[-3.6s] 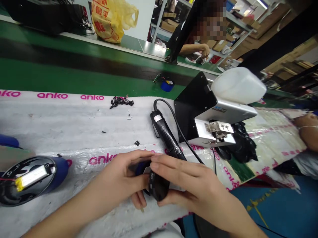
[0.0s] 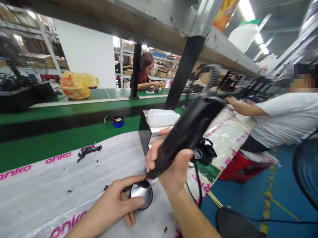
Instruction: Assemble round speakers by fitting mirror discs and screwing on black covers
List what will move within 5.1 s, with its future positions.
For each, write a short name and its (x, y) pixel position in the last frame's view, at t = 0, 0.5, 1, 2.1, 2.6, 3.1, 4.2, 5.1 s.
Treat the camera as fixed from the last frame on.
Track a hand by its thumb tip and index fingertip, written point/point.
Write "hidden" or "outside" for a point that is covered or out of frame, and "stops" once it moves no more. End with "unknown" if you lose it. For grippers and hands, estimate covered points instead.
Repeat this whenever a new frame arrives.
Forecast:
black electric screwdriver: (186, 136) (208, 117) (170, 126) (211, 113) (183, 129) (167, 134) (146, 141) (130, 157)
round blue speaker body: (135, 194) (136, 191) (125, 187) (126, 188) (121, 190) (116, 187) (71, 158) (22, 150)
round black cover: (142, 194) (142, 189) (128, 184) (128, 187) (120, 188) (115, 185) (74, 157) (17, 145)
round blue speaker body: (118, 122) (118, 122) (118, 122) (118, 122) (118, 122) (118, 122) (118, 122) (104, 138)
left hand: (148, 200)/(146, 184) (148, 211)/(147, 174) (147, 211)/(147, 176) (138, 198)/(142, 170) (140, 197)/(143, 179) (139, 198)/(142, 180) (75, 169)/(79, 153) (105, 143)/(106, 130)
right hand: (185, 147)/(166, 134) (201, 126)/(180, 121) (173, 153)/(151, 139) (206, 125)/(187, 124) (171, 163)/(149, 146) (161, 157)/(144, 147) (147, 166)/(150, 130) (136, 174)/(126, 162)

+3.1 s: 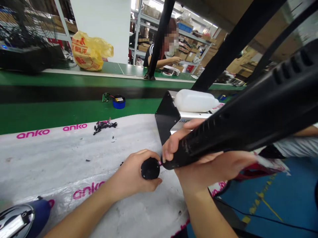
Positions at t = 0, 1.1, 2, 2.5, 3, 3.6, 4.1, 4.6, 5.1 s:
black electric screwdriver: (243, 116) (187, 124) (151, 140) (149, 142) stops
white plastic glue bottle: (196, 101) (196, 101) (196, 101) (195, 102) (244, 170) (203, 167) outside (189, 101) (196, 101)
round blue speaker body: (149, 169) (92, 129) outside stops
round black cover: (151, 168) (95, 128) outside stops
round blue speaker body: (119, 102) (119, 102) (123, 113) (143, 180) (139, 179) (139, 178) (138, 179) (138, 189) (137, 188)
mirror disc: (106, 97) (106, 97) hidden hidden hidden (123, 187) (120, 193) (115, 186) (136, 185)
left hand: (157, 180)/(162, 164) (93, 140)/(96, 125) (124, 119)/(124, 105) (153, 207)/(144, 160) (142, 193)/(146, 156) (141, 195)/(146, 160) (118, 195)/(140, 163) (128, 197)/(133, 155) (135, 196)/(136, 148)

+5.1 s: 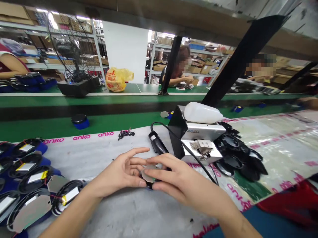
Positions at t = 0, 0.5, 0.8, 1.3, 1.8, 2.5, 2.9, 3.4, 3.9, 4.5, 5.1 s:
round blue speaker body: (151, 177) (152, 177) (156, 176) (156, 172) (150, 172) (149, 173) (152, 169) (151, 177) (155, 176) (154, 176) (150, 177)
mirror disc: (150, 173) (154, 173) (156, 173) (157, 170) (150, 170) (148, 170) (159, 164) (160, 172) (162, 175) (159, 179) (149, 178)
small black plastic button: hidden hidden (121, 136) (143, 164) (141, 165) hidden hidden hidden hidden hidden hidden
left hand: (149, 186)/(150, 151) (117, 140)/(119, 145) (121, 139)/(121, 143) (144, 160)/(144, 162) (144, 159)/(139, 173) (145, 160)/(140, 174) (163, 188)/(155, 157) (160, 188)/(162, 168) (157, 167)/(158, 163) (159, 167)/(160, 167) (156, 177)/(163, 165)
right hand: (153, 186)/(141, 176) (157, 175)/(143, 170) (160, 182)/(145, 179) (156, 178)/(150, 161) (151, 180)/(145, 164) (149, 180)/(144, 166) (160, 170)/(154, 155) (164, 181)/(160, 166) (165, 186)/(161, 170) (164, 191)/(159, 173) (156, 185)/(149, 172)

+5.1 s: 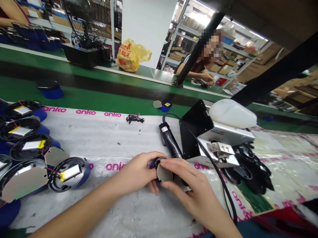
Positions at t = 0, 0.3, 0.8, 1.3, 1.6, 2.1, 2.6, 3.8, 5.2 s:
round blue speaker body: (160, 170) (163, 169) (163, 170) (163, 169) (162, 169) (165, 169) (167, 170) (163, 174) (162, 175)
round black cover: hidden hidden hidden hidden hidden hidden (270, 193) (188, 181) (165, 175)
left hand: (165, 170)/(173, 160) (163, 174)/(170, 157) (161, 159)/(168, 156) (168, 168)/(165, 157) (170, 167)/(162, 156) (179, 171)/(163, 157) (182, 170)/(165, 158) (172, 170)/(164, 166) (171, 174)/(168, 166)
right hand: (165, 180)/(161, 165) (167, 177)/(161, 167) (170, 174)/(160, 165) (168, 173)/(163, 166) (167, 173)/(162, 166) (236, 189)/(228, 178) (290, 203)/(272, 200) (178, 189)/(180, 166) (182, 168)/(177, 150)

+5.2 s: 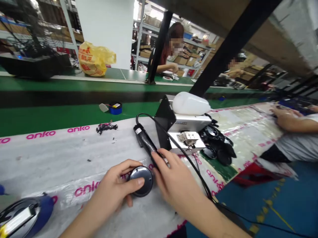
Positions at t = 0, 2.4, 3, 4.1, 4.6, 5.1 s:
black electric screwdriver: (150, 147) (238, 170) (278, 101) (204, 127) (301, 110) (311, 107)
round blue speaker body: (138, 182) (152, 172) (154, 173) (149, 174) (157, 173) (156, 176)
round black cover: (141, 181) (158, 172) (159, 172) (156, 175) (159, 173) (161, 177)
left hand: (146, 178)/(145, 169) (164, 172)/(163, 165) (161, 189)/(160, 161) (164, 196)/(163, 178) (156, 180)/(158, 156) (160, 196)/(163, 165)
right hand: (158, 167)/(151, 151) (231, 173)/(183, 137) (291, 111)/(246, 100) (216, 143)/(180, 127) (280, 123)/(244, 109) outside/(228, 109)

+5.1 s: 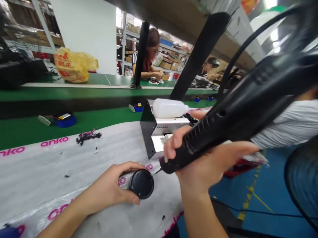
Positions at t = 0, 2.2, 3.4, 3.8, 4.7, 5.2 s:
black electric screwdriver: (236, 112) (132, 164) (140, 170) stops
white plastic glue bottle: (169, 108) (169, 108) (194, 165) (181, 169) (257, 124) (161, 109)
round blue speaker body: (138, 184) outside stops
round black cover: (143, 184) outside stops
round blue speaker body: (65, 120) (40, 122) (120, 197) (120, 196) stops
mirror disc: (44, 120) hidden (95, 210) (94, 208) (93, 207) (87, 217)
left hand: (142, 204)/(146, 170) (52, 121)/(49, 114) (126, 225)/(126, 178) (125, 223)/(126, 180) (97, 215)/(115, 174) (102, 196)/(105, 177)
right hand: (250, 134)/(189, 114) (148, 177)/(131, 164) (219, 179)/(182, 134) (199, 174)/(168, 147) (300, 135)/(268, 90) (159, 114)/(154, 96)

